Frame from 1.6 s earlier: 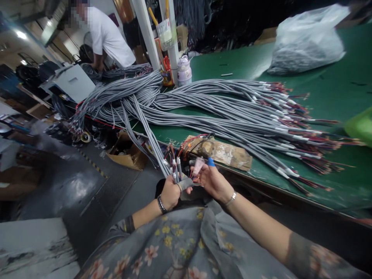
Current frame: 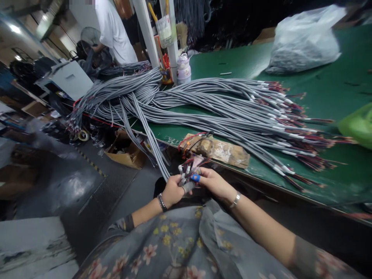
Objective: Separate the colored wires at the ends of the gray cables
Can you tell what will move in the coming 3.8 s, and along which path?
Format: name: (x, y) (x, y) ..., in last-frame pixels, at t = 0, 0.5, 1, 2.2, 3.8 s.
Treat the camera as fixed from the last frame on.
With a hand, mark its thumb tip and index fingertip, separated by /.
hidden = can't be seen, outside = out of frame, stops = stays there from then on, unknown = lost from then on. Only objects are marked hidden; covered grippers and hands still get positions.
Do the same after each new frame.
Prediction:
bunch of gray cables with colored wire ends: (183, 175) (179, 172) (176, 170) (178, 168) (177, 166)
left hand: (198, 186)/(192, 189) (195, 180)/(190, 189) (192, 177)/(189, 188) (197, 175)/(191, 184) (195, 172)/(191, 181)
right hand: (190, 177)/(191, 178) (192, 179)/(195, 179) (191, 175)/(195, 179) (203, 155)/(193, 162) unknown

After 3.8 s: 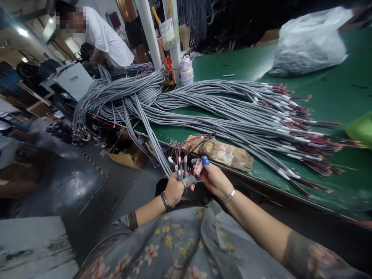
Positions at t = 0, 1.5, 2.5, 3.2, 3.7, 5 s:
bunch of gray cables with colored wire ends: (178, 168) (181, 176) (172, 172) (171, 172) (171, 169) (175, 170)
left hand: (197, 175)/(192, 184) (196, 188)/(192, 195) (189, 178)/(190, 189) (187, 178)/(188, 189) (191, 177)/(188, 182) (194, 181)/(188, 186)

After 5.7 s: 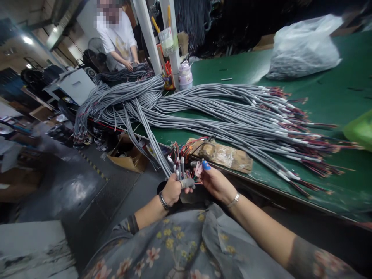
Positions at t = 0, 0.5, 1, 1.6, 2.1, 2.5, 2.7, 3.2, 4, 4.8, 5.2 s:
bunch of gray cables with colored wire ends: (177, 169) (177, 168) (175, 171) (177, 173) (178, 173) (174, 174) (173, 175) (174, 171) (173, 173) (182, 179) (175, 175)
left hand: (195, 179)/(189, 184) (196, 178)/(189, 184) (195, 180)/(189, 184) (194, 177)/(193, 188) (194, 178)/(193, 189) (192, 180)/(191, 190) (190, 181)/(190, 189) (192, 174)/(191, 184) (190, 177)/(189, 188) (199, 189)/(193, 195) (194, 179)/(192, 190)
right hand: (202, 161)/(195, 168) (202, 162)/(195, 167) (205, 159)/(195, 168) (203, 163)/(196, 169) (201, 161)/(196, 166) (203, 160)/(196, 167) (203, 163)/(196, 172) (204, 163)/(199, 171) (204, 165)/(196, 172) (191, 183)/(194, 185) (200, 171)/(196, 178)

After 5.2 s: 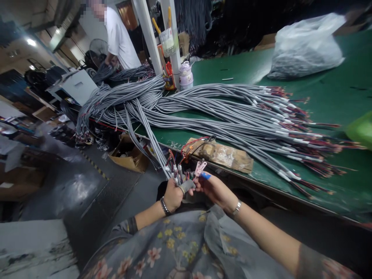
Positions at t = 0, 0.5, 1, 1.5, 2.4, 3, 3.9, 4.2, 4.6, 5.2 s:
left hand: (194, 179)/(192, 190) (198, 176)/(192, 185) (199, 178)/(192, 185) (194, 179)/(190, 188) (195, 182)/(192, 193) (196, 175)/(193, 184) (195, 180)/(192, 190) (194, 177)/(194, 186) (194, 177)/(194, 187) (190, 177)/(191, 180)
right hand: (200, 171)/(196, 178) (200, 162)/(198, 170) (202, 161)/(197, 170) (203, 164)/(197, 175) (193, 181)/(199, 185) (202, 163)/(201, 173) (203, 160)/(196, 168) (203, 161)/(197, 169) (201, 160)/(194, 164) (207, 166)/(201, 173)

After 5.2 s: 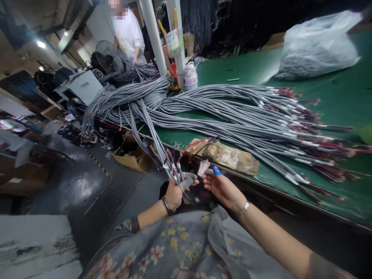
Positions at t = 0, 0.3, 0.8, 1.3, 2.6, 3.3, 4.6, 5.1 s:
bunch of gray cables with colored wire ends: (173, 170) (167, 164) (164, 169) (161, 177) (152, 178) (154, 190) (164, 175) (180, 180)
left hand: (193, 178)/(194, 180) (186, 173)/(189, 167) (177, 172)/(187, 170) (169, 174)/(181, 176) (149, 189)/(158, 190) (141, 179)/(144, 183) (186, 188)/(191, 178) (200, 195)/(205, 192)
right hand: (210, 166)/(205, 174) (203, 183)/(203, 186) (184, 191)/(182, 188) (184, 189)/(181, 187) (170, 189)/(163, 191) (174, 187)/(171, 186) (180, 192)/(171, 184) (183, 185)/(176, 178)

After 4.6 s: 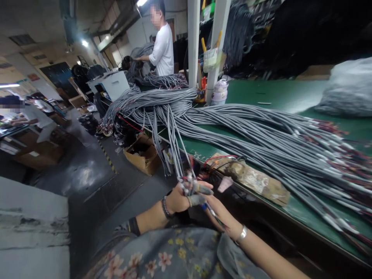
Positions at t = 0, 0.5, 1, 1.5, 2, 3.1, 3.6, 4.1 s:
bunch of gray cables with colored wire ends: (183, 180) (198, 190) (196, 191) (193, 188) (198, 190) (194, 184) (199, 191) (193, 183)
left hand: (208, 198)/(213, 190) (219, 210)/(225, 209) (214, 205)/(216, 200) (214, 204)/(205, 202) (218, 207)/(212, 195) (215, 196)/(208, 203) (223, 211)/(213, 209) (213, 194)/(207, 204)
right hand: (197, 202)/(187, 191) (200, 195)/(192, 186) (196, 201)/(189, 197) (208, 195)/(209, 197) (213, 196)/(212, 202) (212, 197)/(214, 200) (213, 196)/(214, 199) (216, 194)/(215, 200)

